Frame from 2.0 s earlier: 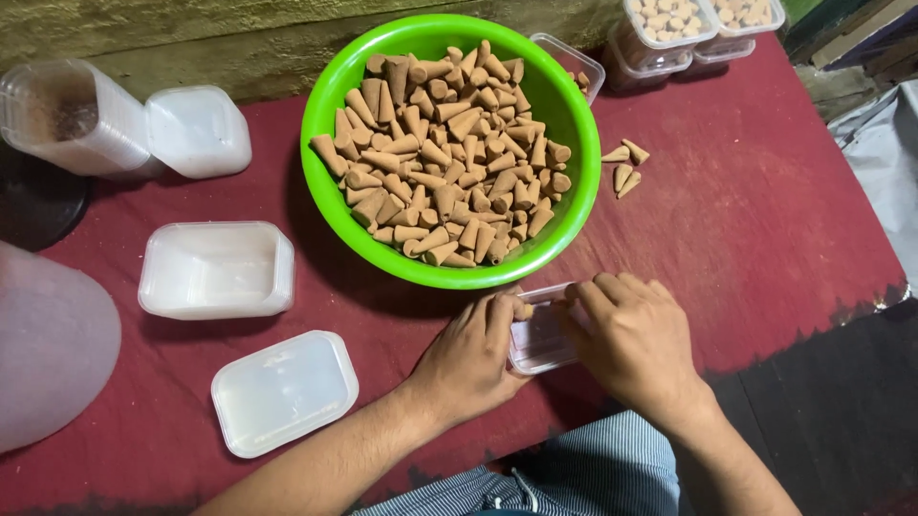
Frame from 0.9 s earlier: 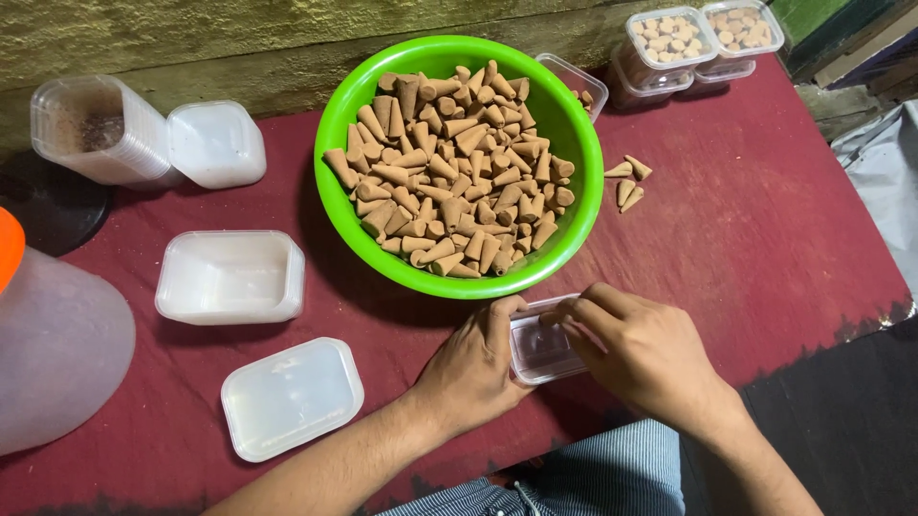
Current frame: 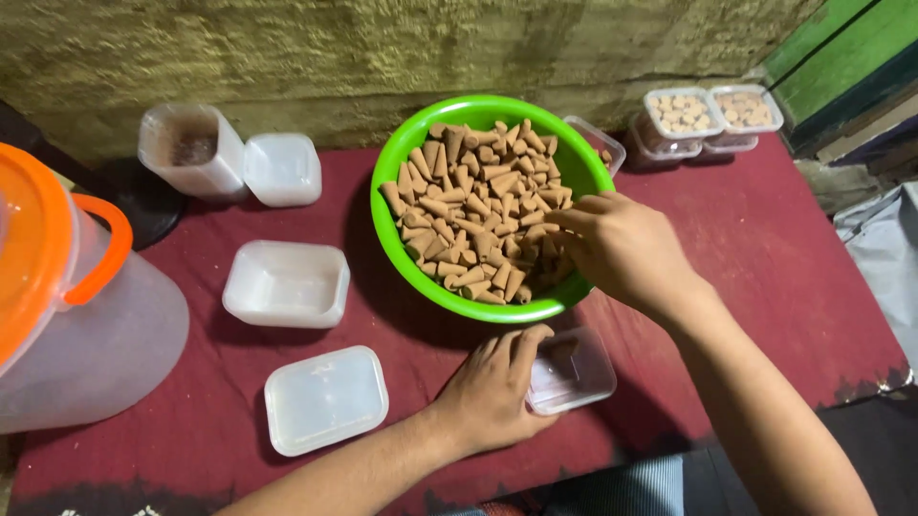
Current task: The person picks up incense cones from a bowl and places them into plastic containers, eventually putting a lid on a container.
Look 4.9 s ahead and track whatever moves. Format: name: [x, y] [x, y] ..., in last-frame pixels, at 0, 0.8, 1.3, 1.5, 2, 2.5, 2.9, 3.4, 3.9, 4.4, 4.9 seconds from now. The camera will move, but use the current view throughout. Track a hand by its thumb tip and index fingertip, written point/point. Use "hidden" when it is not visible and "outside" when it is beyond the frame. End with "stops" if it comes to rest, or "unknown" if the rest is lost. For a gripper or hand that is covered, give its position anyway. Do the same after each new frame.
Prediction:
brown incense cone: hidden hidden hidden hidden hidden hidden hidden [563, 208] [565, 367] [545, 361] [529, 356]
left hand: [556, 407]/[549, 337] [555, 411]/[538, 332] [546, 403]/[545, 324] [541, 397]/[544, 327] [540, 402]/[540, 317] [553, 402]/[544, 321] [555, 407]/[546, 323] [555, 406]/[543, 322] [556, 411]/[541, 322] [538, 402]/[530, 315] [555, 411]/[535, 330]
right hand: [560, 237]/[548, 220] [544, 230]/[556, 232] [569, 377]/[565, 367] [570, 374]/[559, 362] [581, 350]/[586, 358] [571, 359]/[587, 348] [561, 238]/[552, 214] [544, 216]/[542, 205] [576, 385]/[560, 372] [549, 359]/[536, 355] [597, 291]/[597, 255]

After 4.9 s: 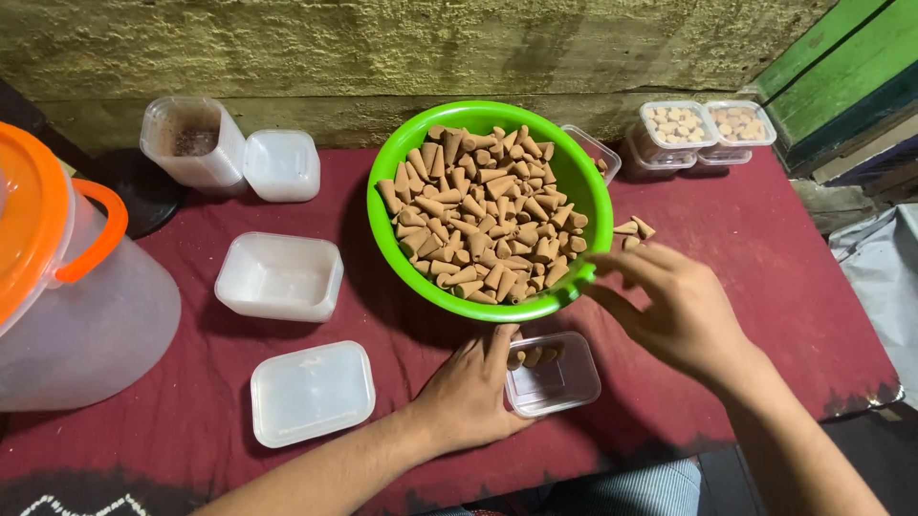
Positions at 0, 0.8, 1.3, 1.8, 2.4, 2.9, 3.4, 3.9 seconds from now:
brown incense cone: hidden hidden [531, 233] [607, 406] [604, 375] [601, 366] [570, 362] [571, 370]
brown incense cone: hidden hidden hidden [595, 408] [572, 385] [564, 371] [551, 374] [551, 374]
left hand: [541, 415]/[524, 334] [539, 418]/[523, 330] [552, 437]/[524, 322] [608, 448]/[618, 418] [580, 389]/[585, 377] [573, 382]/[571, 375] [558, 386]/[560, 375] [516, 385]/[514, 372]
right hand: [585, 295]/[586, 260] [540, 255]/[534, 252] [541, 246]/[537, 228] [618, 430]/[601, 399] [615, 373]/[616, 365] [620, 374]/[619, 355] [586, 378]/[580, 344] [609, 383]/[608, 364]

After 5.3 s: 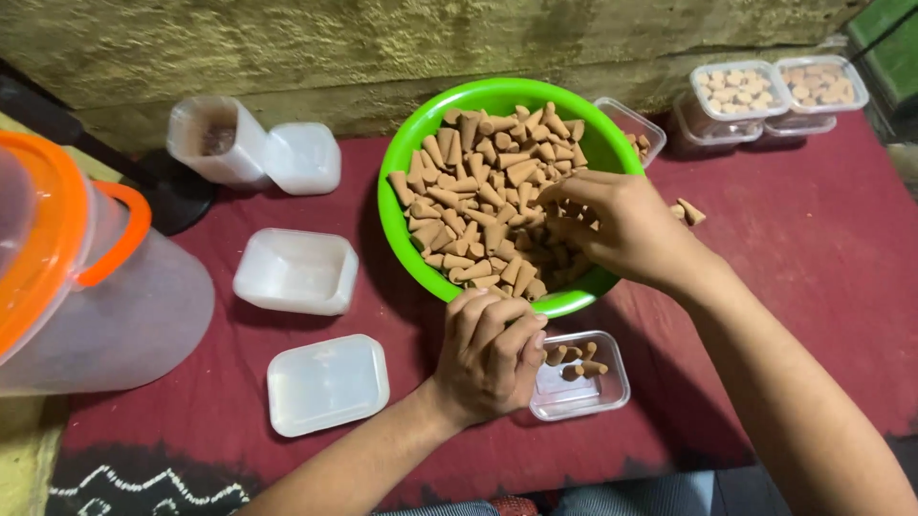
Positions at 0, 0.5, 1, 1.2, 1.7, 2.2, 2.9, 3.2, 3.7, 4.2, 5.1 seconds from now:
brown incense cone: hidden hidden hidden hidden hidden hidden [615, 385] [591, 391] [570, 366] [560, 378] [560, 378]
brown incense cone: hidden hidden hidden hidden hidden hidden [562, 366] [550, 355] [547, 369] [546, 374] [544, 381]
left hand: [539, 334]/[544, 313] [548, 360]/[541, 340] [543, 366]/[534, 352] [542, 368]/[536, 350] [545, 369]/[539, 349] [552, 366]/[540, 342] [573, 378]/[555, 368] [550, 364]/[560, 331] [556, 369]/[558, 361] [558, 368]/[561, 363] [533, 372]/[543, 347]
right hand: [549, 225]/[542, 205] [606, 208]/[609, 200] [591, 219]/[560, 203] [569, 233]/[576, 221] [541, 191]/[548, 178] [558, 179]/[545, 179] [618, 401]/[624, 360] [586, 411]/[599, 392] [579, 379]/[571, 375] [604, 387]/[616, 364] [564, 388]/[561, 372]

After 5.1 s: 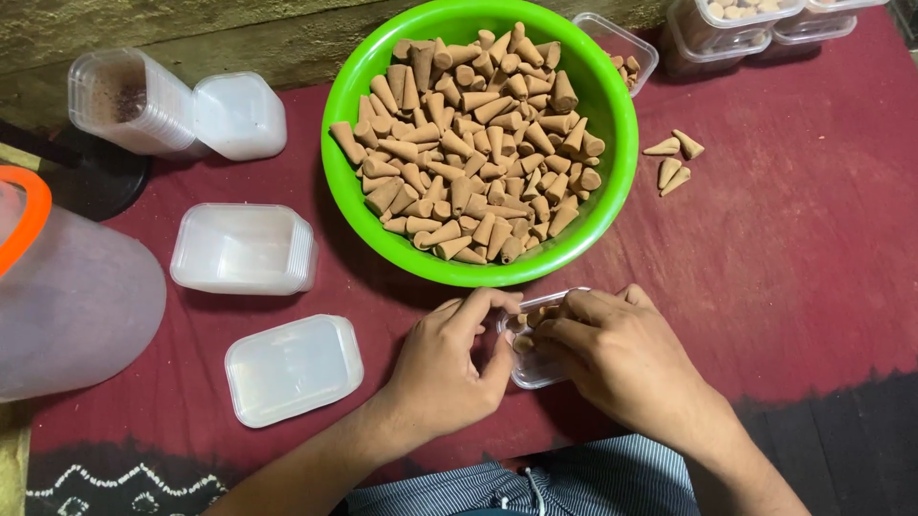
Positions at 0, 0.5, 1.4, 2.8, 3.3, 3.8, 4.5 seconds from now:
brown incense cone: hidden hidden hidden hidden [560, 218] [577, 331] [556, 350]
left hand: [505, 341]/[515, 313] [502, 326]/[511, 301] [498, 306]/[482, 304] [512, 315]/[488, 301] [524, 320]/[496, 299] [528, 323]/[508, 295] [526, 322]/[500, 298]
right hand: [543, 352]/[539, 334] [538, 356]/[528, 340] [554, 157]/[555, 135] [496, 163]/[482, 132] [566, 252]/[557, 250] [588, 359]/[592, 369] [574, 366]/[563, 367]

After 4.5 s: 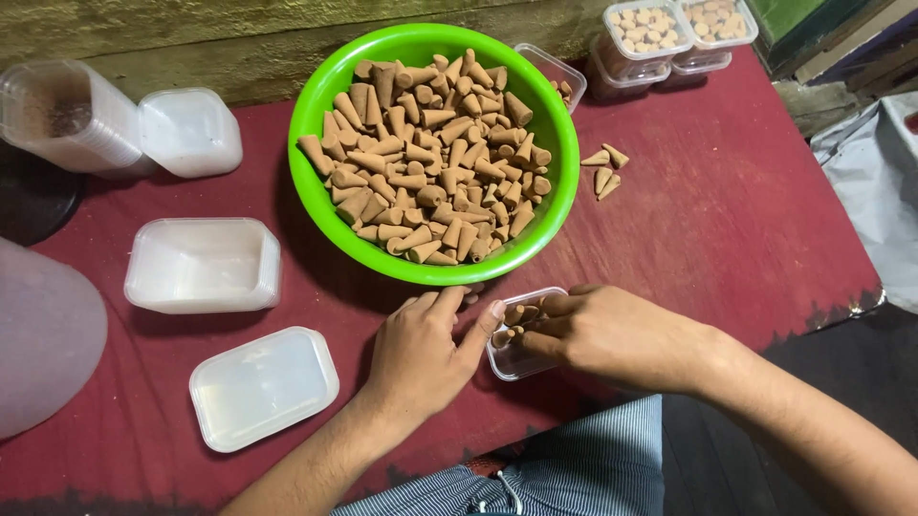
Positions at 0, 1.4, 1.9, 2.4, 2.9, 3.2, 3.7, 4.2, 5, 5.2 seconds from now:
brown incense cone: [525, 338] [558, 342] stops
brown incense cone: hidden hidden hidden hidden hidden hidden hidden [538, 163] [544, 345] [548, 345]
brown incense cone: hidden hidden [516, 128] [564, 170] [612, 128] [605, 135] [604, 131] [598, 134] [580, 158] [583, 157]
left hand: [501, 310]/[472, 293] [494, 307]/[482, 310] [529, 324]/[515, 313] [424, 120]/[424, 103] [503, 118]/[514, 107] [496, 112]/[507, 104] [516, 148]/[528, 131] [542, 169]/[554, 143] [537, 356]/[547, 345] [549, 349]/[560, 337]
right hand: [547, 345]/[537, 347] [482, 164]/[505, 158] [521, 160]/[508, 133] [554, 176]/[583, 173] [617, 128]/[619, 107] [600, 134]/[607, 119] [598, 134]/[608, 120] [604, 129]/[606, 117] [593, 155]/[605, 149] [597, 155]/[607, 148]

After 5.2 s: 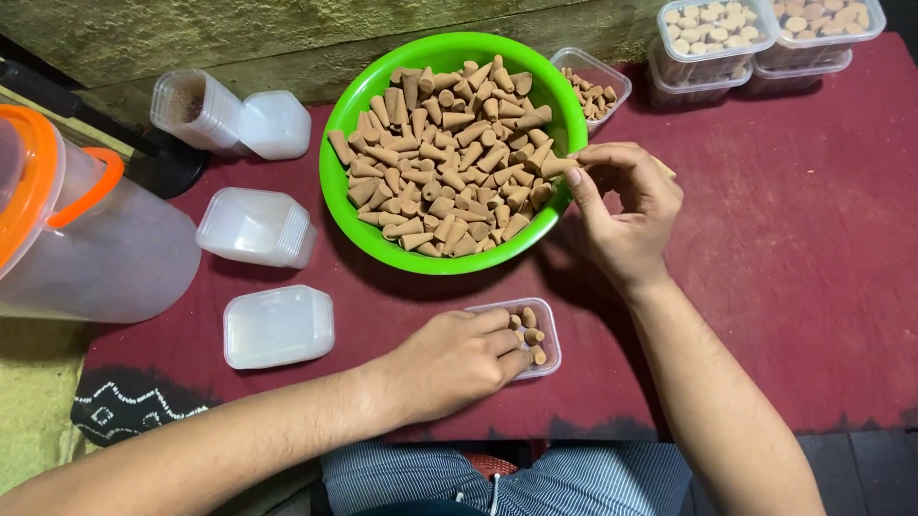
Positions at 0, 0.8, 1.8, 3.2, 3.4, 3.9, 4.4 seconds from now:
brown incense cone: [558, 166] [497, 270] [506, 356] stops
brown incense cone: hidden hidden hidden hidden [487, 111] [482, 292] [483, 365]
left hand: [513, 357]/[530, 349] [497, 281]/[500, 256] [506, 360]/[516, 358] [487, 143]/[486, 153] [487, 146]/[489, 140] [475, 317]/[469, 300] [477, 372]/[500, 352]
right hand: [569, 165]/[581, 159] [505, 265]/[510, 260] [562, 192]/[555, 200] [576, 152]/[586, 136] [576, 151]/[583, 136] [572, 153]/[575, 139] [571, 157]/[575, 143]

